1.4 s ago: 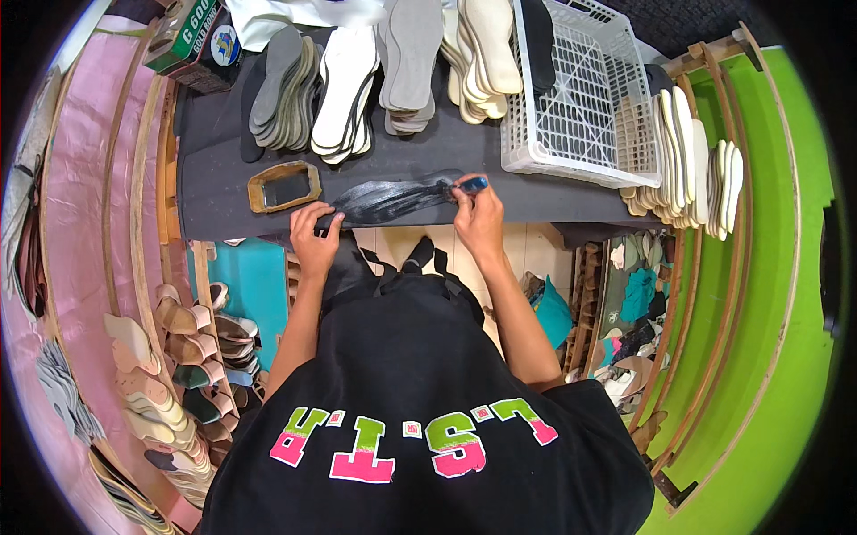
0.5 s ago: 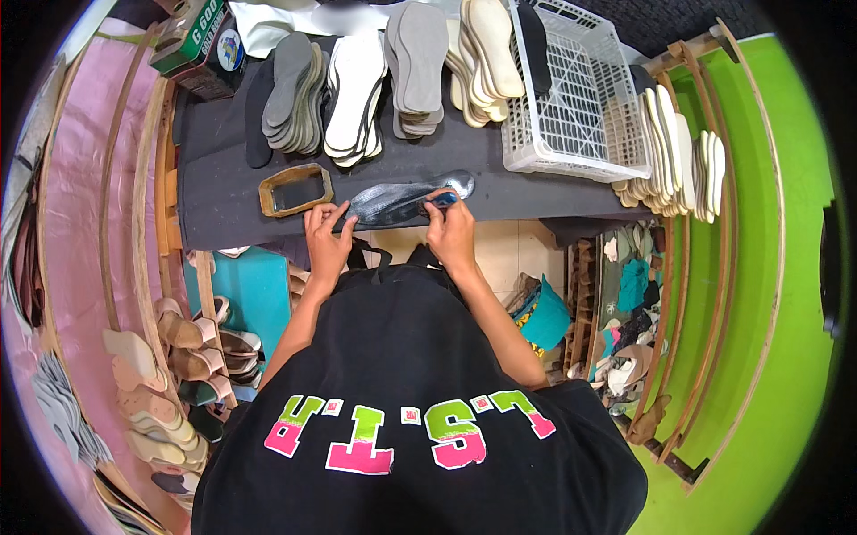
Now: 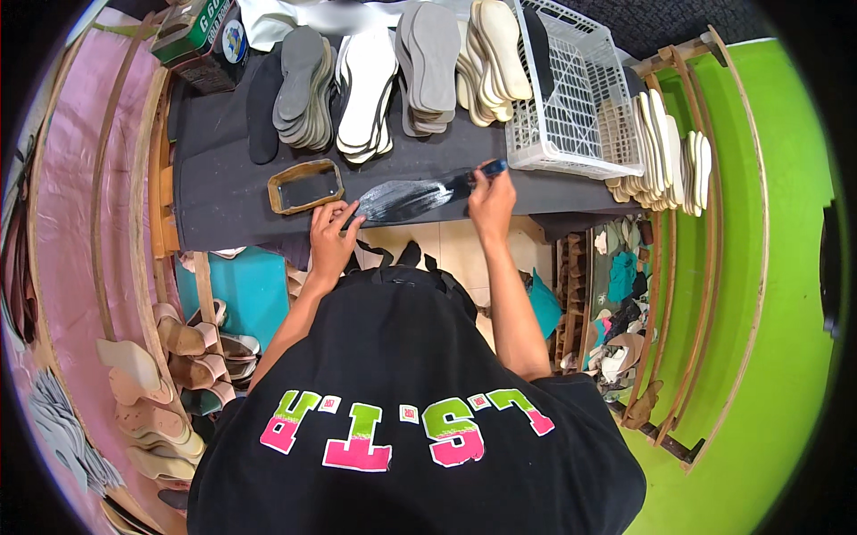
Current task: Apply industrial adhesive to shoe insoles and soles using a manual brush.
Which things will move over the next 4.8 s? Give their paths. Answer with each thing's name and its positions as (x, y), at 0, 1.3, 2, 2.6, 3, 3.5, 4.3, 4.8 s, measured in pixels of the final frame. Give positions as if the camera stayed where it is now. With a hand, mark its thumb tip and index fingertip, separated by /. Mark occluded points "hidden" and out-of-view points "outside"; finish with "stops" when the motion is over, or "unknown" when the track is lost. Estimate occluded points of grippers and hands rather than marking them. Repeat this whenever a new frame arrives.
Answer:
blue-handled glue brush: (483, 173) (421, 212) (441, 173) (494, 162) (485, 162) (432, 182) (470, 161) (398, 206)
right hand: (479, 174)/(484, 170) (422, 213)/(425, 204) (431, 177)/(436, 169) (484, 160)/(489, 157) (478, 162)/(484, 158) (439, 179)/(440, 168) (467, 163)/(474, 156) (401, 210)/(398, 201)

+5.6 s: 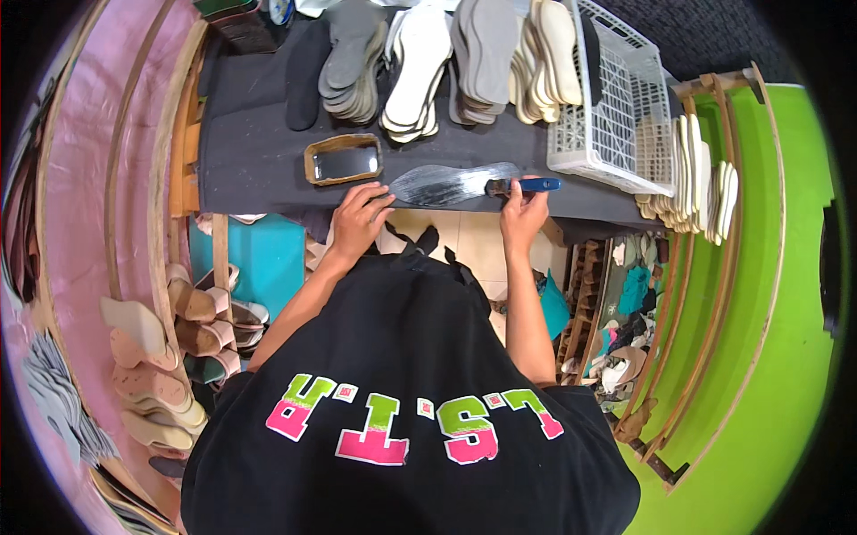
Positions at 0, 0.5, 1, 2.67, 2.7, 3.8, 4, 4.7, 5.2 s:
blue-handled glue brush: (522, 186) (476, 165) (441, 164) (415, 183) (422, 185) (425, 171) (492, 163) (506, 171) (540, 172)
left hand: (390, 211)/(392, 197) (391, 209)/(383, 192) (391, 208)/(387, 189) (377, 211)/(370, 199) (375, 211)/(368, 199) (384, 208)/(379, 198) stops
right hand: (503, 181)/(508, 178) (460, 170)/(466, 161) (433, 166)/(440, 158) (418, 200)/(418, 187) (420, 199)/(421, 187) (417, 179)/(424, 167) (475, 161)/(482, 157) (495, 170)/(503, 165) (526, 170)/(532, 168)

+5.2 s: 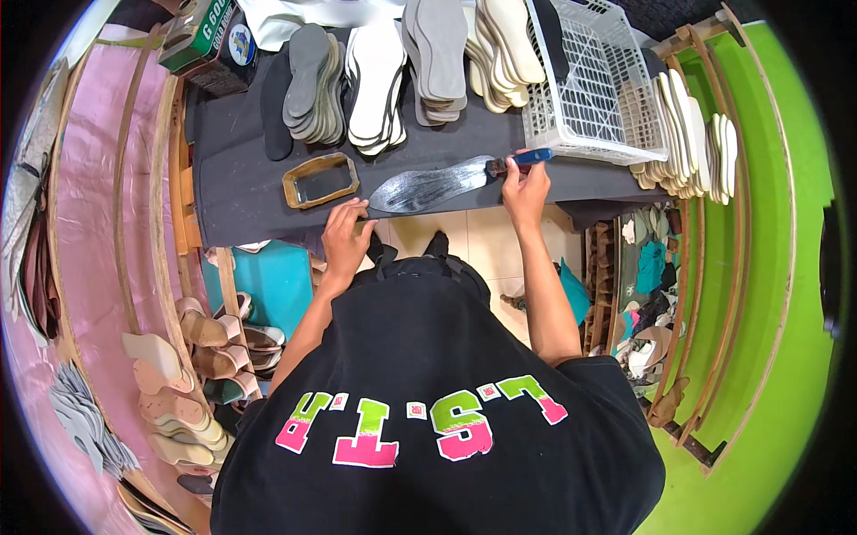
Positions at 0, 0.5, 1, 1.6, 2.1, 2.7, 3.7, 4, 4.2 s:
blue-handled glue brush: (518, 160) (516, 160) (479, 191) (327, 180) (346, 160) stops
black insole: (434, 185) (433, 184) (432, 186) (421, 189) (421, 184) (433, 186) (484, 124) (569, 76) (578, 37)
left hand: (373, 222)/(363, 214) (375, 222)/(365, 213) (377, 223)/(370, 215) (323, 199)/(307, 181) (396, 228)/(394, 214) (414, 220)/(387, 178) (388, 142)/(427, 107) (536, 24)/(533, 18) outside
right hand: (506, 160)/(512, 157) (506, 158)/(512, 155) (474, 191)/(477, 187) (338, 188)/(335, 167) (418, 182)/(434, 140) (471, 194)/(450, 153) (523, 177)/(534, 133) (568, 129)/(592, 108) (569, 77)/(589, 72)

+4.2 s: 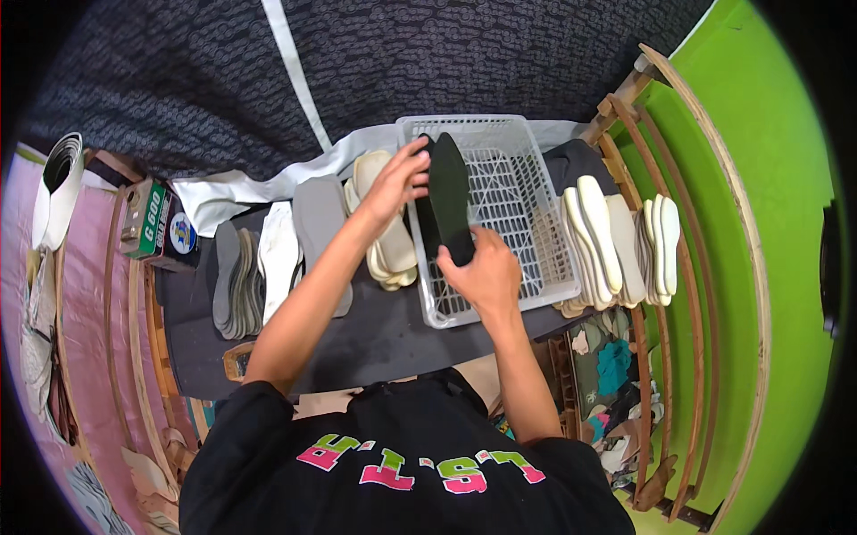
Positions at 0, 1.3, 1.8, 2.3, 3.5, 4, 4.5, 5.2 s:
black insole: (450, 198) (427, 191) stops
small rectangular glue tub: (238, 361) (238, 361) (238, 361) (238, 361) (255, 367) (256, 376) stops
left hand: (419, 154)/(421, 140) (404, 154)/(416, 144) (403, 190)/(401, 170) (359, 333)/(359, 331) (235, 366)/(240, 356) (242, 372)/(244, 359) (224, 345)/(226, 335) (204, 318)/(229, 315)
right hand: (444, 249)/(472, 231) (421, 256)/(448, 201) (429, 236)/(448, 196) (380, 327)/(370, 314) (294, 373)/(286, 344) (300, 383)/(297, 355) (342, 347)/(331, 337) (233, 339)/(243, 313)

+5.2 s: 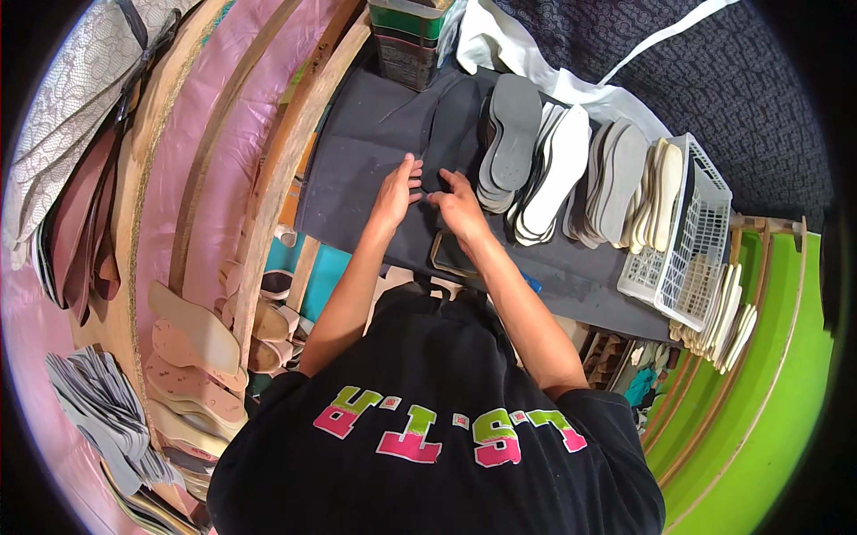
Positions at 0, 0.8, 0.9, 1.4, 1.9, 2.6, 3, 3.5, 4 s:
blue-handled glue brush: (529, 282) (529, 282) (529, 282) (529, 282) (529, 282) (529, 282) (529, 282) (505, 276) (514, 281)
black insole: (451, 136) (451, 128) (437, 130) (475, 194) (598, 294) (548, 282) stops
left hand: (406, 152)/(418, 162) (400, 147)/(418, 160) (396, 146)/(418, 159) (367, 145)/(405, 142) (506, 296)/(522, 264) (486, 279)/(475, 256) (491, 288)/(483, 262) (458, 271)/(444, 217) (455, 270)/(452, 220)
right hand: (429, 195)/(443, 170) (419, 183)/(424, 157) (419, 189)/(425, 159) (532, 241)/(528, 223) (639, 298)/(643, 273) (575, 296)/(584, 271) (571, 303)/(584, 278) (499, 269)/(502, 255) (513, 274)/(516, 268)

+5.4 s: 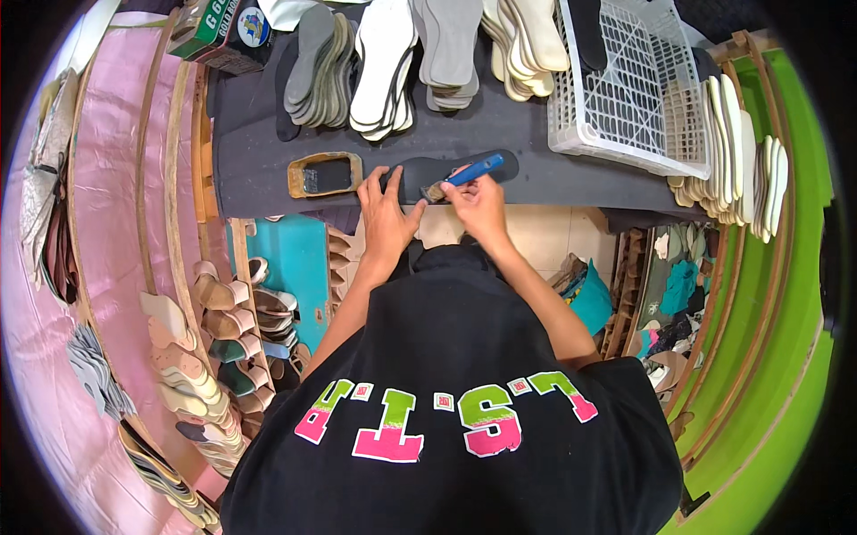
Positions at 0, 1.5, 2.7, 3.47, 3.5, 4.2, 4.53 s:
blue-handled glue brush: (463, 177) (450, 198) (392, 169) (411, 158) (416, 156) (438, 150) (439, 158)
left hand: (420, 203)/(398, 169) (381, 224)/(390, 210) (376, 222)/(377, 211) (376, 219)/(381, 197) (376, 219)/(381, 194) (388, 222)/(388, 176) (386, 223)/(389, 181)
right hand: (448, 182)/(457, 175) (439, 195)/(453, 191) (393, 179)/(400, 167) (399, 168)/(410, 163) (406, 164)/(418, 159) (433, 150)/(447, 148) (429, 157)/(444, 156)

